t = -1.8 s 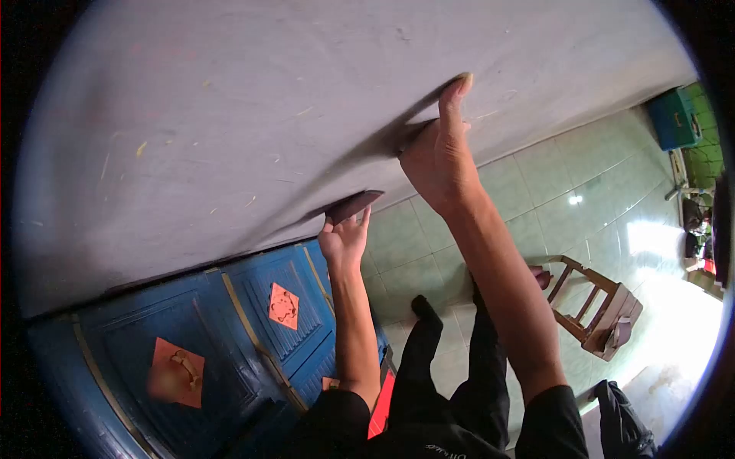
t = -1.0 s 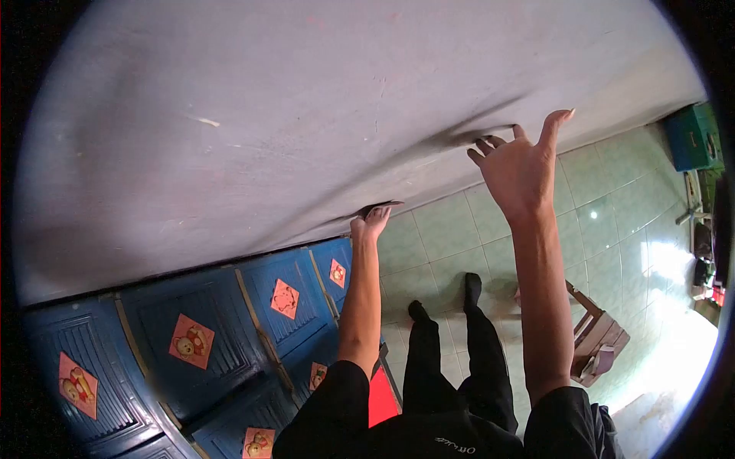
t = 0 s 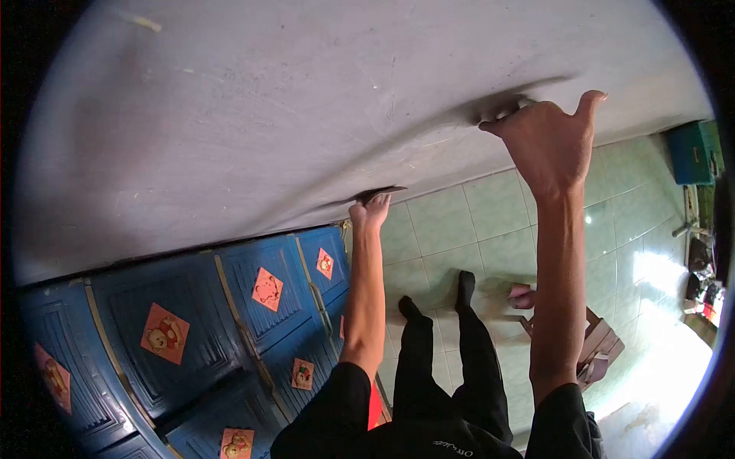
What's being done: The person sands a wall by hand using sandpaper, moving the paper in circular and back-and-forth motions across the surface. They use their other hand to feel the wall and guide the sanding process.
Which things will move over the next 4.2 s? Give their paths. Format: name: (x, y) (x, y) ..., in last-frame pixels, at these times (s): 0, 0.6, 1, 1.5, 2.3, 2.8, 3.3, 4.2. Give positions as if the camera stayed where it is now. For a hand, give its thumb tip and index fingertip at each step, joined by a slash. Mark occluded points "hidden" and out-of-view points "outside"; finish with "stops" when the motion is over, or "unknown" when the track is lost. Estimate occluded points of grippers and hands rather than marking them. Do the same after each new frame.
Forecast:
sandpaper sheet: (378, 193) (345, 197) (335, 198) (244, 213) (34, 177) hidden hidden hidden
left hand: (357, 190)/(368, 178) (322, 200)/(330, 179) (309, 197)/(317, 178) (231, 210)/(241, 186) unknown
right hand: (598, 96)/(505, 87) (576, 79)/(495, 67) (590, 81)/(497, 64) (594, 73)/(495, 55) unknown

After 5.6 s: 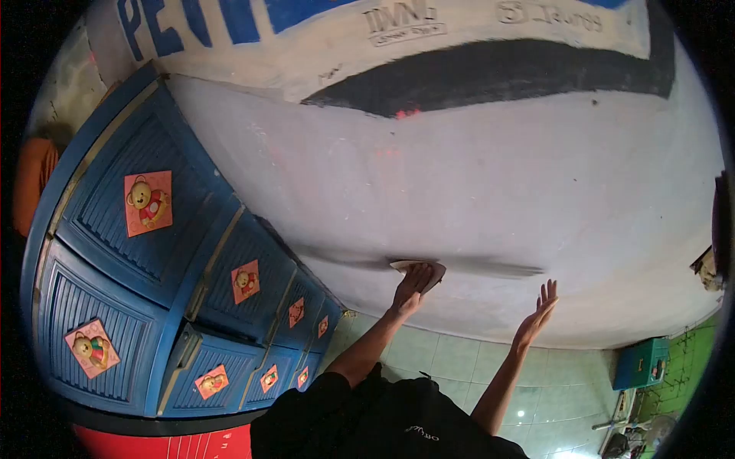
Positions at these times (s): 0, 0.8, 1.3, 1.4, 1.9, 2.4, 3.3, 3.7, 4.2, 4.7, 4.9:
sandpaper sheet: (420, 271) (385, 240) (355, 249) (383, 241) (350, 247) (354, 253) (309, 234) (320, 262) (308, 228) (404, 291) (447, 297)
left hand: (425, 279)/(431, 263) (381, 251)/(397, 236) (357, 258)/(366, 245) (382, 256)/(395, 234) (354, 257)/(359, 243) (364, 265)/(366, 249) (322, 233)/(315, 221) (333, 264)/(328, 256) (325, 231)/(317, 217) (395, 299)/(398, 295) (436, 301)/(436, 297)
right hand: (557, 300)/(558, 280) (476, 279)/(484, 263) (455, 249)/(491, 241) (457, 247)/(491, 240) (455, 252)/(489, 243) (458, 254)/(487, 242) (458, 255)/(487, 242) (458, 255)/(490, 244) (458, 257)/(488, 245) (421, 304)/(446, 274) (442, 313)/(438, 299)

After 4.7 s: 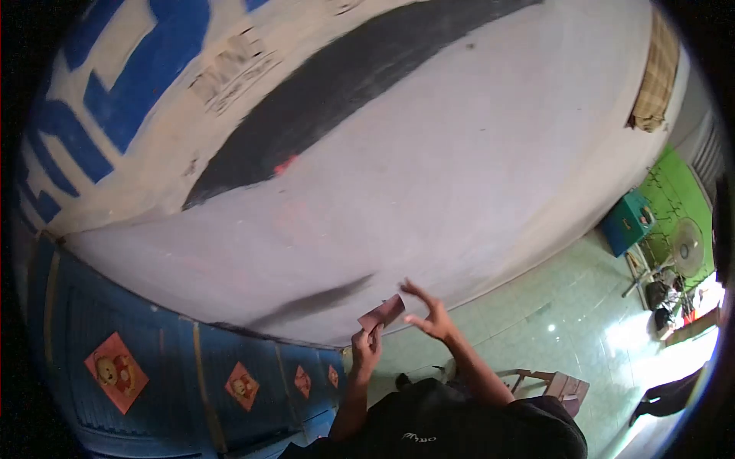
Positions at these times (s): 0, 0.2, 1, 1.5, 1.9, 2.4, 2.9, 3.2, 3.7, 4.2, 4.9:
sandpaper sheet: (381, 313) (423, 296) (474, 183) (464, 190) (477, 162) (525, 158) (494, 211) (509, 198) (526, 180) (526, 173) (523, 201)
left hand: (378, 325)/(378, 320) (414, 305)/(412, 302) (318, 287)/(314, 286) (318, 285)/(311, 282) (321, 287)/(316, 281) (344, 280)/(338, 275) (339, 275)/(328, 276) (340, 273)/(331, 274) (338, 272)/(328, 275) (391, 270)/(377, 265) (434, 237)/(415, 234)
right hand: (403, 318)/(409, 278) (427, 313)/(415, 303) (462, 199)/(463, 169) (455, 205)/(453, 178) (464, 179)/(465, 147) (506, 164)/(521, 137) (477, 223)/(488, 200) (492, 206)/(502, 184) (509, 189)/(520, 167) (510, 189)/(521, 162) (509, 214)/(519, 191)

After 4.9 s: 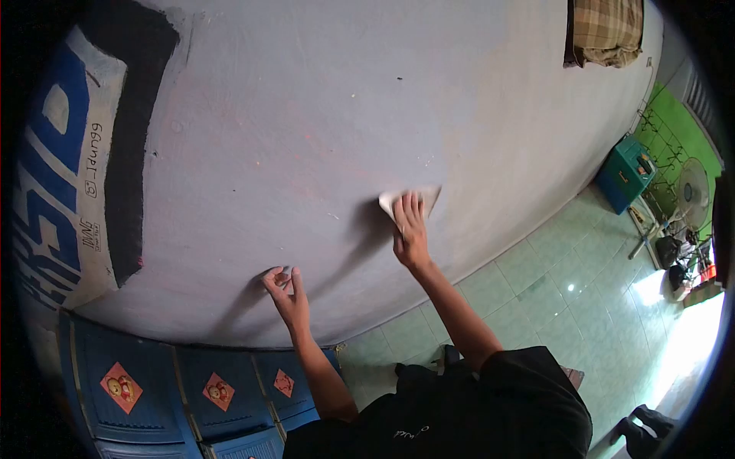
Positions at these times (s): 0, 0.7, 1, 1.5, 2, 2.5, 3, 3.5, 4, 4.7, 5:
sandpaper sheet: (409, 204) (421, 225) (446, 159) (444, 143) (444, 171) (441, 205) (447, 200) (466, 172) (476, 154) (470, 170) (476, 121)
right hand: (396, 222)/(397, 195) (409, 239)/(413, 215) (428, 177)/(436, 147) (427, 160)/(435, 129) (425, 183)/(431, 158) (428, 216)/(432, 194) (438, 209)/(440, 190) (456, 179)/(459, 166) (470, 165)/(472, 151) (463, 184)/(464, 165) (471, 139)/(469, 121)

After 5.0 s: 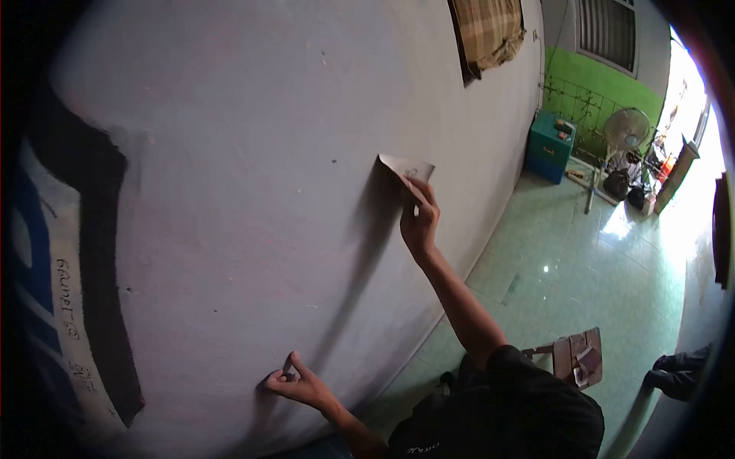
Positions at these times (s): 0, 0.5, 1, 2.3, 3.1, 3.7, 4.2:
sandpaper sheet: (407, 173) (389, 157) (349, 78) (235, 13) (149, 145) (189, 270) (220, 313)
left hand: (292, 352)/(281, 369) (295, 359)/(283, 368) (363, 320)/(324, 328) (375, 287)/(328, 315) (317, 371)/(293, 375) (173, 406)/(150, 404) (179, 390)/(155, 383)
right hand: (407, 191)/(400, 176) (391, 179)/(378, 158) (360, 108)/(339, 78) (273, 45)/(214, 39) (202, 165)/(129, 185) (222, 264)/(173, 300) (234, 306)/(207, 335)

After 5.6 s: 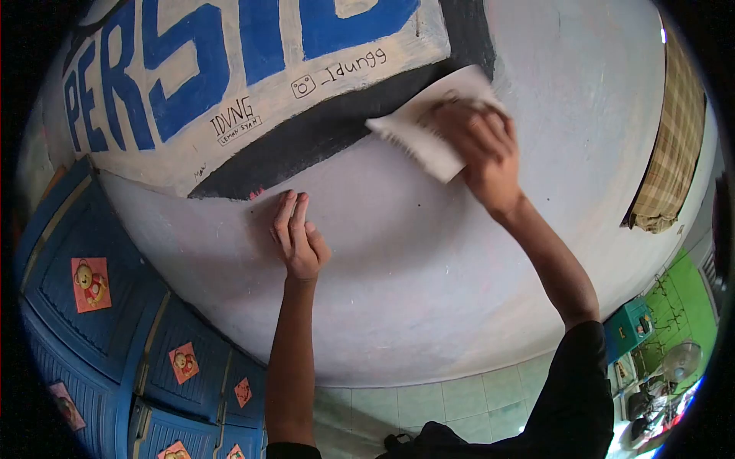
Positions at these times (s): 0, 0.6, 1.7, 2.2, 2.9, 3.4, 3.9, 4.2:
sandpaper sheet: (439, 124) (387, 174) (470, 175) (532, 115) (467, 195) (424, 196) (425, 211) (406, 276)
left hand: (307, 219)/(302, 194) (308, 220)/(300, 193) (311, 219)/(302, 194) (352, 237)/(309, 210) (327, 297)/(288, 282) (268, 314)/(243, 298) (286, 300)/(239, 287) (293, 301)/(258, 291)
right hand: (449, 148)/(441, 120) (398, 189)/(384, 166) (482, 189)/(467, 173) (533, 133)/(531, 93) (454, 213)/(452, 171) (400, 209)/(422, 168) (394, 222)/(417, 190) (380, 280)/(399, 258)

